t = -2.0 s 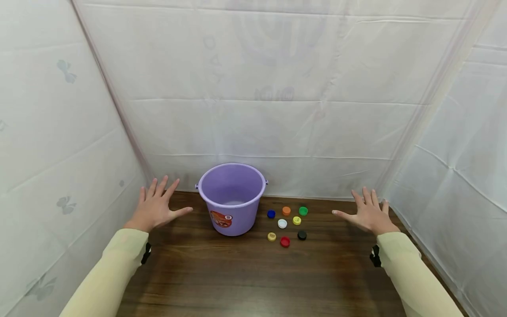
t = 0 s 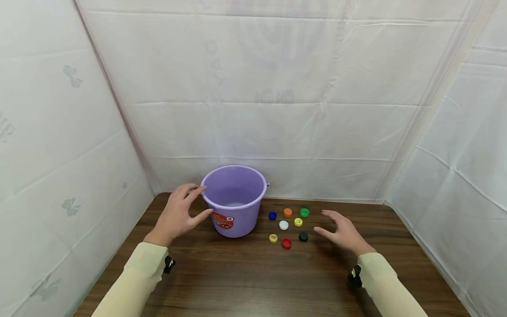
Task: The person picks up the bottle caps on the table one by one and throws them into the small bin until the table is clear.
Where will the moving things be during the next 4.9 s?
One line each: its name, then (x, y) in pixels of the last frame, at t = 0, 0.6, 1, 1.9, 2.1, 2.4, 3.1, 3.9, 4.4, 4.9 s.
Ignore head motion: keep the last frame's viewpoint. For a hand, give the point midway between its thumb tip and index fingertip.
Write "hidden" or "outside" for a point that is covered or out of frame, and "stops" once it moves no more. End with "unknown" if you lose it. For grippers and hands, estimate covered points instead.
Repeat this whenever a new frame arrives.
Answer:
left hand: (201, 201) (207, 201) (211, 203) (216, 210) stops
right hand: (313, 222) (308, 228) (305, 230) (299, 231) (298, 232) (296, 234) stops

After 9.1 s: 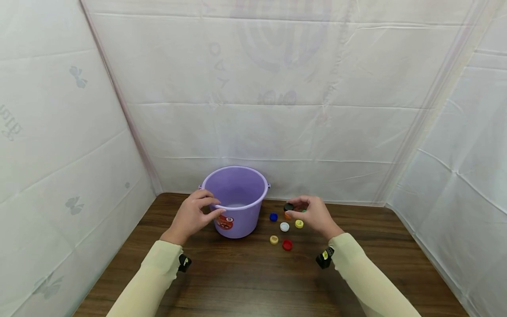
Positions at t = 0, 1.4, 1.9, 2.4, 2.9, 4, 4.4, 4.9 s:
black bottle cap: (288, 207) (278, 195) (274, 190) (268, 186) (263, 181) (257, 179) (255, 178) (251, 194)
right hand: (281, 210) (270, 198) (266, 193) (260, 188) (255, 183) (249, 180) (246, 180) (244, 178)

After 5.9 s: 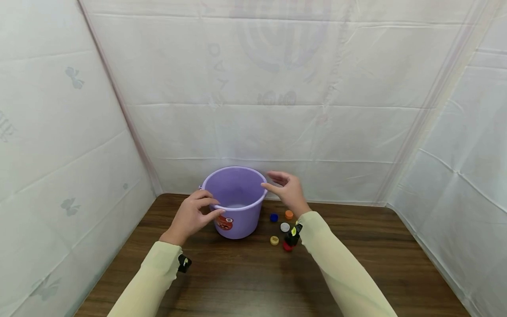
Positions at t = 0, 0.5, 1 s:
right hand: (258, 180) (272, 201) (276, 218)

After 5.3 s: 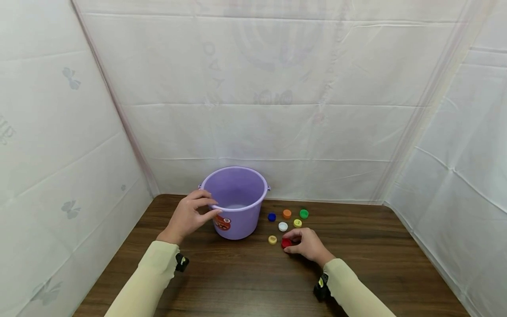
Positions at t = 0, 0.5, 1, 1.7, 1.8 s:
red bottle cap: (286, 243) (286, 238) (285, 233) (288, 222) (288, 222)
right hand: (277, 245) (278, 240) (277, 234) (280, 224) unknown

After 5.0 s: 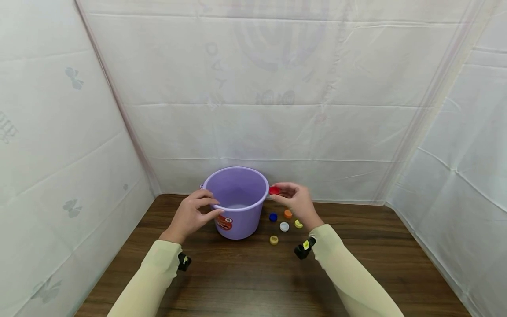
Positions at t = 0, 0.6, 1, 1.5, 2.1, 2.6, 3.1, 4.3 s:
red bottle cap: (274, 190) (267, 187) (264, 185) (258, 182) (254, 180) (253, 180) (250, 188) hidden
right hand: (265, 192) (259, 189) (255, 185) (249, 183) (245, 182) (243, 181) (243, 180) (255, 179)

